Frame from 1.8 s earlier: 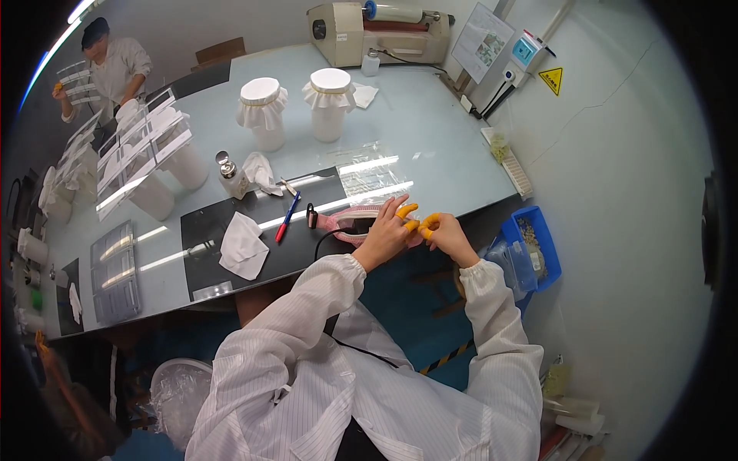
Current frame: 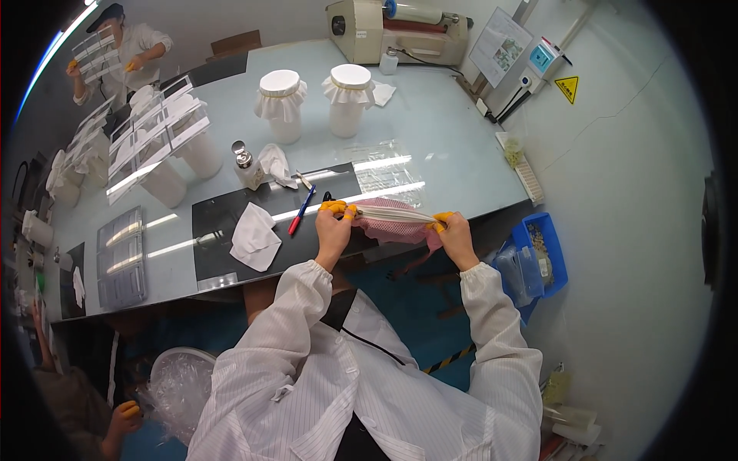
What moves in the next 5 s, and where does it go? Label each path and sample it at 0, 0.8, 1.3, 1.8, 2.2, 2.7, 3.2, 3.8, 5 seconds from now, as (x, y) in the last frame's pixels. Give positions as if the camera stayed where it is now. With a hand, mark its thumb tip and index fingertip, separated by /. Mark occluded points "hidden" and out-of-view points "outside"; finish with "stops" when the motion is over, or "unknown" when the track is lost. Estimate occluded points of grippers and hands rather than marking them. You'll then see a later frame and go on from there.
pink checked zip pouch: (395, 222) (385, 220) (451, 177) (475, 183) (502, 193) (511, 350) (487, 430) (484, 447) (492, 441)
left hand: (349, 208)/(346, 208) (333, 219)/(331, 210) (273, 276)/(273, 267) (260, 305)/(261, 298) (297, 284)/(299, 275) (367, 299)/(366, 294) (358, 280)/(341, 275) (353, 277)/(337, 274) (353, 282)/(346, 280)
right hand: (434, 225)/(436, 216) (426, 220)/(425, 208) (486, 171)/(484, 164) (507, 181)/(503, 173) (534, 199)/(532, 190) (540, 382)/(547, 375) (498, 454)/(504, 451) outside (477, 449)/outside

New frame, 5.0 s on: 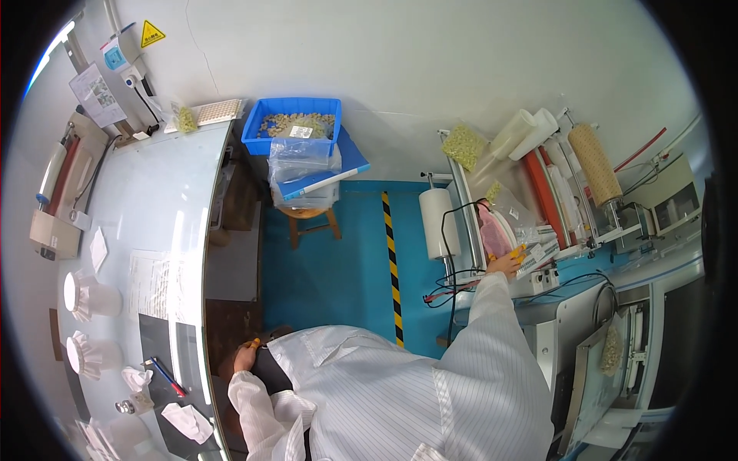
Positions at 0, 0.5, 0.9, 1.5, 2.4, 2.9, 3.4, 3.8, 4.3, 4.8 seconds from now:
pink checked zip pouch: (496, 232) (492, 225) (491, 225) (498, 230) (488, 331) hidden hidden hidden hidden hidden
right hand: (495, 257)/(523, 247) (507, 245)/(530, 232) (513, 237)/(529, 223) (526, 228)/(525, 227) (169, 440)/(142, 443) unknown

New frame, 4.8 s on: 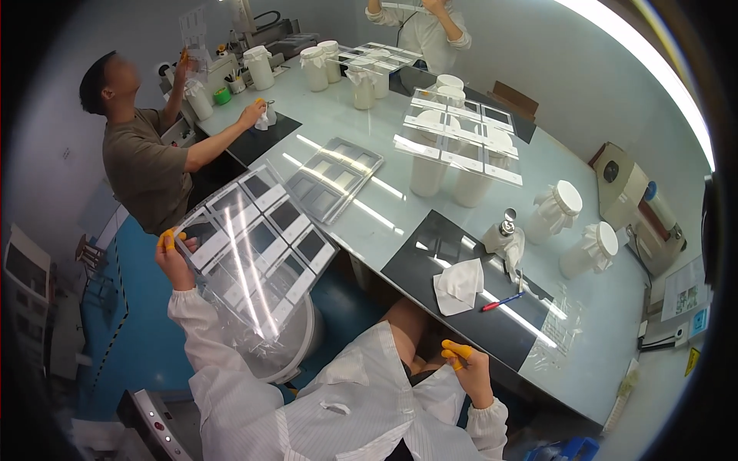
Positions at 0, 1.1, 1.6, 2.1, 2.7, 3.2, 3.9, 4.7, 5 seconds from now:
clear sheet with nine printed panels: (254, 248) (487, 367) (499, 377) (500, 388) (538, 425) (549, 422) (478, 440) (422, 451) (407, 442)
left hand: (167, 232)/(176, 228) (425, 303)/(442, 311) (419, 321)/(438, 326) (409, 335)/(426, 337) (441, 359)/(446, 369) (440, 362)/(445, 371) (447, 354)/(449, 356) stops
right hand: (450, 357)/(451, 345) (528, 364)/(521, 354) (533, 373)/(526, 363) (531, 380)/(525, 370) (489, 327)/(499, 316) (486, 336)/(482, 336) (486, 332)/(481, 328) (483, 328)/(486, 325) (474, 357)/(472, 353)

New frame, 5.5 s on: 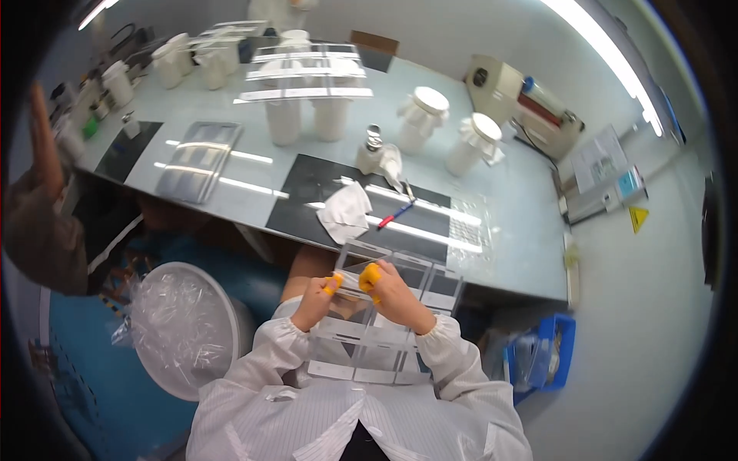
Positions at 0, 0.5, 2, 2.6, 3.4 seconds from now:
clear sheet with nine printed panels: (381, 317) (400, 315) (311, 240) (353, 248) (405, 301)
clear protective film: hidden (411, 272) (530, 189) (489, 233) (489, 233)
left hand: (341, 280)/(351, 287) (353, 263)/(362, 275) (214, 230)/(226, 221) (254, 226)/(268, 223) (331, 257)/(337, 267)
right hand: (375, 291)/(369, 284) (384, 312)/(384, 300) (515, 241)/(516, 225) (447, 256)/(447, 247) (401, 252)/(386, 246)

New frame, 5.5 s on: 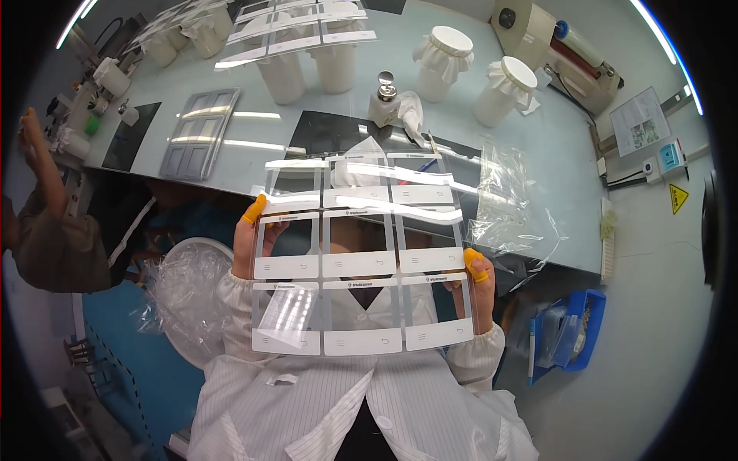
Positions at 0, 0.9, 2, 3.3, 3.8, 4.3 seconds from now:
clear sheet with nine printed panels: (359, 247) (272, 211) (256, 223) (271, 190) (283, 180) (313, 178)
white wiping cloth: (361, 168) (361, 168) (375, 174) (389, 97) (333, 205) (354, 326)
left hand: (257, 203)/(274, 198) (176, 254)/(186, 247) (176, 275)/(182, 263) (171, 236)/(182, 232) (185, 242)/(195, 233) (206, 235)/(218, 229)
right hand: (477, 257)/(456, 264) (418, 198)/(407, 202) (392, 155)/(390, 155) (394, 105)/(394, 95) (362, 228)/(344, 204) (377, 345)/(358, 328)

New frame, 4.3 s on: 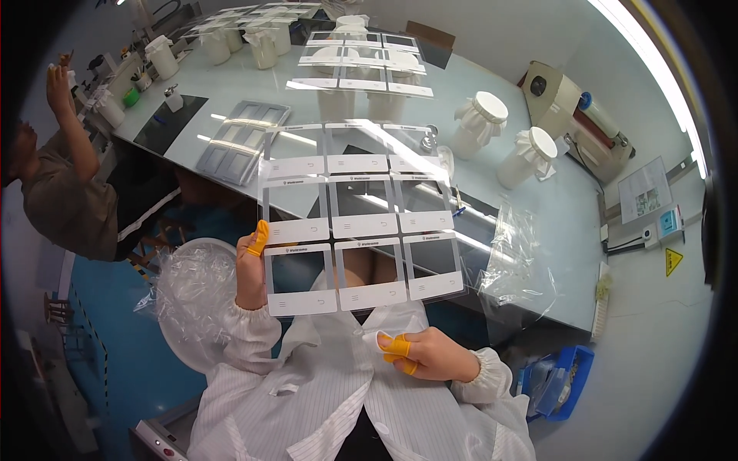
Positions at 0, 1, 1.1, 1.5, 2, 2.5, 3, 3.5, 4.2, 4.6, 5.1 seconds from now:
clear sheet with nine printed panels: (362, 206) (376, 228) (372, 224) (375, 214) (355, 216) (351, 219) (361, 227) (361, 225) (393, 248) (402, 249) (412, 234)
white wiping cloth: (378, 341) (513, 287) (504, 292) (466, 326) (499, 284) (435, 310) (447, 272) (406, 332) (447, 259) (396, 265) (398, 260)
left hand: (250, 233)/(262, 231) (272, 233)/(281, 230) (265, 230)/(276, 226) (256, 230)/(268, 225) (246, 231)/(260, 228) (245, 235)/(257, 230) (250, 238)/(262, 234) (261, 237)/(274, 238) (288, 250)/(298, 250) (298, 256)/(307, 253) (313, 243)/(329, 249)
right hand: (394, 362)/(380, 345) (515, 298)/(505, 287) (517, 301)/(500, 294) (491, 308)/(458, 313) (495, 309)/(485, 290) (430, 337)/(429, 315) (446, 299)/(448, 274) (418, 362)/(410, 346) (446, 288)/(446, 264) (406, 297)/(405, 277) (413, 290)/(408, 268)

